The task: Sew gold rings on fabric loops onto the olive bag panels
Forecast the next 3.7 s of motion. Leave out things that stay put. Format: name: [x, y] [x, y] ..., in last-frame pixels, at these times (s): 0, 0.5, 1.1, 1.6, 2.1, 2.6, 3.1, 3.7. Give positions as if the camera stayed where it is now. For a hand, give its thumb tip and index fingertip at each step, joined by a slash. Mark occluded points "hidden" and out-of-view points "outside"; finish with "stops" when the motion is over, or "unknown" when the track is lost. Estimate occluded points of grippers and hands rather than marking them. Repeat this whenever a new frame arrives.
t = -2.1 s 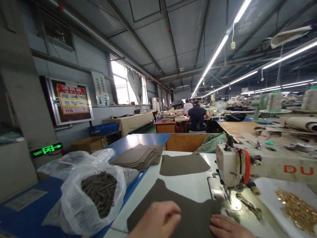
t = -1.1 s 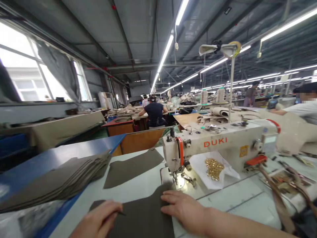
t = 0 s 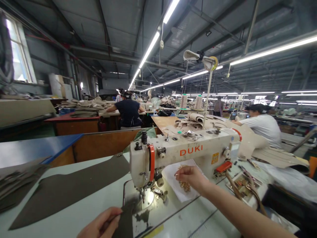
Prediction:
small olive fabric loop: hidden [133, 221] [132, 224] [134, 222] [131, 224] [134, 219] [129, 235] [134, 227]
gold metal ring: [177, 176] [141, 217] [132, 223] [134, 221] [133, 223] [136, 221] [132, 230] [130, 229]
right hand: [175, 177]/[175, 180] [144, 216]/[146, 214] [134, 224]/[131, 223] [135, 225]/[134, 223] [133, 228]/[134, 226] [135, 223]/[137, 224] [130, 233]/[133, 232] [138, 231]/[140, 232]

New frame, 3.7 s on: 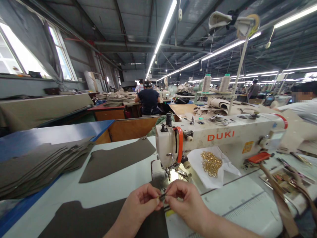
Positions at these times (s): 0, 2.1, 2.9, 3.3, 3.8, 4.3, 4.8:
olive fabric bag panel: [104, 219] [104, 219] [104, 219] [108, 226] [110, 219] [107, 223] [111, 221]
small olive fabric loop: [163, 196] [166, 189] [167, 194] [172, 205] [165, 202] [166, 201] [166, 196]
gold metal ring: [160, 198] [163, 189] [164, 194] [164, 196] [163, 197] [163, 197] [165, 193]
left hand: [161, 202]/[155, 202] [160, 196]/[164, 203] [161, 195]/[165, 202] [161, 194]/[165, 202] [160, 195]/[165, 201] [161, 195]/[165, 202] [161, 194]/[167, 200]

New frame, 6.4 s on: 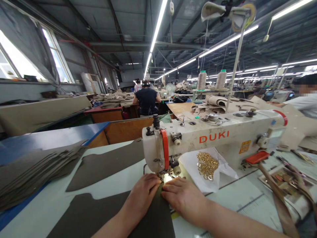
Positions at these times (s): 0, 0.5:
left hand: [157, 183]/[163, 186] [152, 192]/[161, 186]

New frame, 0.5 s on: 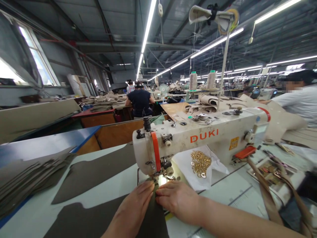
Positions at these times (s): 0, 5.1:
olive fabric bag panel: [106, 217] [92, 171]
olive fabric bag panel: [17, 175] [136, 196]
right hand: [158, 206]/[160, 205] [140, 222]/[147, 218]

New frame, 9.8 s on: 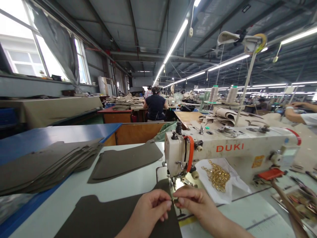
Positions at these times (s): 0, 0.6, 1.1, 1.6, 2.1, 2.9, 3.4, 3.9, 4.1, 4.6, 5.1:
olive fabric bag panel: [119, 217] [119, 217] [119, 217] [119, 217] [119, 217] [119, 217] [119, 217] [120, 237] outside outside [118, 237]
small olive fabric loop: [173, 200] [167, 199] [170, 204] [170, 203] [170, 200] [171, 201] [171, 203] [170, 202] [170, 204] [172, 199] [174, 201]
gold metal ring: [173, 199] [169, 199] [168, 205] [167, 205] [168, 201] [167, 201] [167, 206] [165, 203] [166, 205] [170, 200] [170, 201]
left hand: [171, 203]/[171, 205] [170, 198]/[168, 197] [167, 211]/[165, 210] [167, 209]/[164, 207] [171, 206]/[167, 204] [167, 208]/[166, 200] [157, 202]/[166, 191] [155, 220]/[161, 198] [163, 212]/[168, 206] [168, 203]/[171, 212] [167, 203]/[171, 210]
right hand: [178, 203]/[174, 199] [170, 199]/[171, 198] [167, 214]/[170, 205] [176, 208]/[173, 211] [174, 209]/[174, 211] [176, 207]/[176, 209] [177, 212]/[173, 209] [173, 205]/[174, 207] [173, 205]/[173, 207] [175, 199]/[173, 205] [179, 205]/[177, 211]

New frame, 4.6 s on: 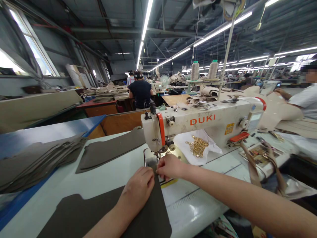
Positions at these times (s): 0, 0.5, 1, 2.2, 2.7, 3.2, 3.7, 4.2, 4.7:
olive fabric bag panel: [105, 211] [106, 208] [106, 208] [112, 193] [114, 192] [111, 195] [108, 200] [106, 202] [117, 187]
small olive fabric loop: [156, 172] [157, 173] [157, 173] [155, 180] [155, 180] [155, 180] [155, 176] [155, 175] [160, 167]
gold metal ring: [154, 173] [154, 173] [154, 174] hidden hidden hidden [153, 176] [153, 174] [158, 166]
left hand: [151, 176]/[155, 181] [150, 175]/[154, 180] [152, 175]/[155, 180] [150, 175]/[153, 178] [149, 177]/[152, 179] [149, 176]/[153, 178] [150, 176]/[154, 178] [148, 179]/[157, 178] [153, 170]/[161, 169]
right hand: [159, 172]/[158, 176] [162, 175]/[161, 180] [163, 176]/[163, 179] [158, 199]/[161, 195] [157, 199]/[161, 195] [158, 199]/[160, 195] [160, 192]/[156, 187] [158, 191]/[158, 188] [162, 181]/[163, 179]

